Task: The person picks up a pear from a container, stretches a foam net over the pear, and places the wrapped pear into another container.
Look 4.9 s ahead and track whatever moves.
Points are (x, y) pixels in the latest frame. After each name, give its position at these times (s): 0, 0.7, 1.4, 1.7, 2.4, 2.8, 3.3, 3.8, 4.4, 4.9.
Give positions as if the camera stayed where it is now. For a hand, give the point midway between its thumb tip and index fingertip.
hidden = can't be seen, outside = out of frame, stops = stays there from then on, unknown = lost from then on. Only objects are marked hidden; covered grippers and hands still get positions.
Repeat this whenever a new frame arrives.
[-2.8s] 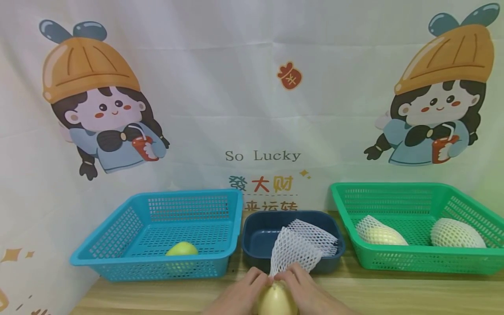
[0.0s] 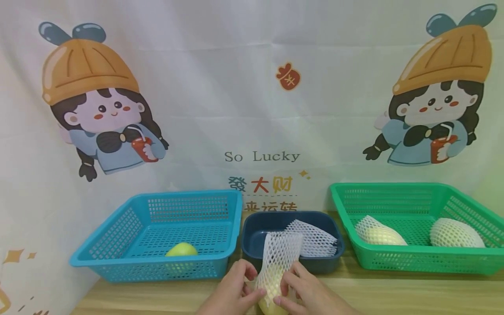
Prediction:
white foam net: (280, 262) (280, 270) (279, 276) (275, 277) (276, 279) (278, 281) (278, 283) (279, 285) (278, 280) (277, 293)
left hand: (257, 274) (258, 284) (254, 292) (257, 283) (263, 289) (261, 291) (260, 293) unknown
right hand: (271, 287) (288, 287) (292, 284) (284, 281) (282, 289) (284, 291) (285, 294) (284, 295) (284, 276) (281, 283)

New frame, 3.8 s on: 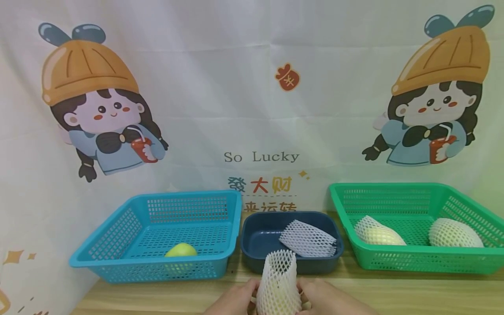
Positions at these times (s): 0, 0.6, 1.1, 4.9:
right hand: (284, 295) (283, 276) (280, 284) (276, 297)

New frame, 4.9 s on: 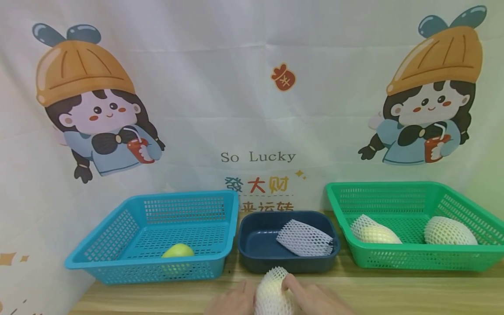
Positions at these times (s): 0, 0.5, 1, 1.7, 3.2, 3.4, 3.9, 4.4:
yellow pear: (273, 299) (274, 299) (277, 300) (272, 298) (275, 288) (278, 285) (281, 277) (299, 260)
white foam net: (274, 294) (274, 293) (277, 294) (272, 293) (275, 285) (278, 282) (281, 277) (298, 264)
left hand: (254, 299) (262, 303) (260, 308) (251, 280) (260, 270) (262, 266) (263, 261) (256, 253)
right hand: (273, 297) (274, 302) (281, 293) (280, 287) (277, 275) (272, 266) (273, 259) (289, 242)

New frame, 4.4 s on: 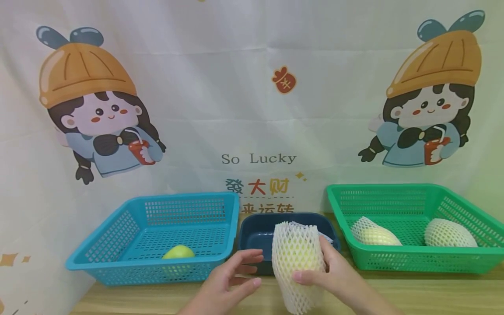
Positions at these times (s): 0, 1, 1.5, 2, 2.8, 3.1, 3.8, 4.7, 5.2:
yellow pear: (299, 261) (343, 222) (370, 209) (384, 217) (402, 228) (402, 231) stops
white foam net: (298, 265) (343, 225) (370, 211) (383, 218) (400, 227) (398, 230) (402, 231) stops
left hand: (257, 254) (218, 252) (217, 252) (217, 253) (217, 253) (217, 252) (217, 252) (216, 253) (211, 245)
right hand: (289, 244) (330, 211) (355, 201) unknown

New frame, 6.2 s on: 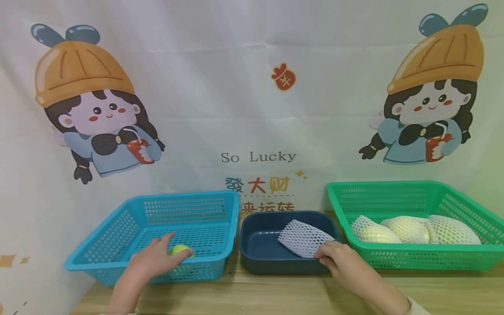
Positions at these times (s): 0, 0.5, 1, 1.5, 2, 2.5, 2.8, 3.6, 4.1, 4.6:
green pear: (181, 252) (183, 256) (184, 253) (182, 226) (200, 226) (214, 230) (213, 231) (228, 228) (260, 259) (272, 291)
left hand: (184, 235) (189, 246) (192, 245) (191, 218) (209, 219) (220, 223) (221, 225) (235, 224) (266, 254) (277, 283)

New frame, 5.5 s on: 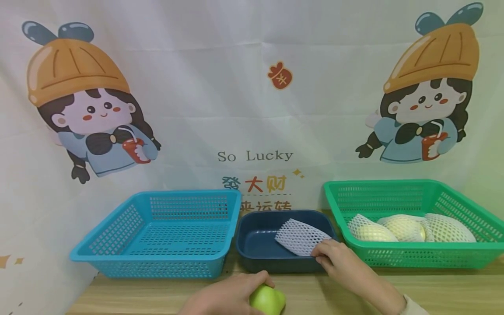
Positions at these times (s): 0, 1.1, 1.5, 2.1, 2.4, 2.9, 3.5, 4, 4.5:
green pear: (268, 300) (268, 301) (269, 301) (269, 301) (269, 301) (268, 298) (259, 297) (332, 294) (332, 294)
white foam net: (302, 237) (302, 236) (301, 238) (301, 240) (302, 239) (294, 231) (300, 213) (284, 238) (316, 259)
left hand: (264, 294) (266, 297) (266, 298) (266, 298) (266, 298) (265, 293) (253, 288) (254, 289) (257, 293)
right hand: (303, 250) (297, 256) (296, 256) (297, 262) (295, 258) (293, 244) (301, 219) (288, 244) (318, 257)

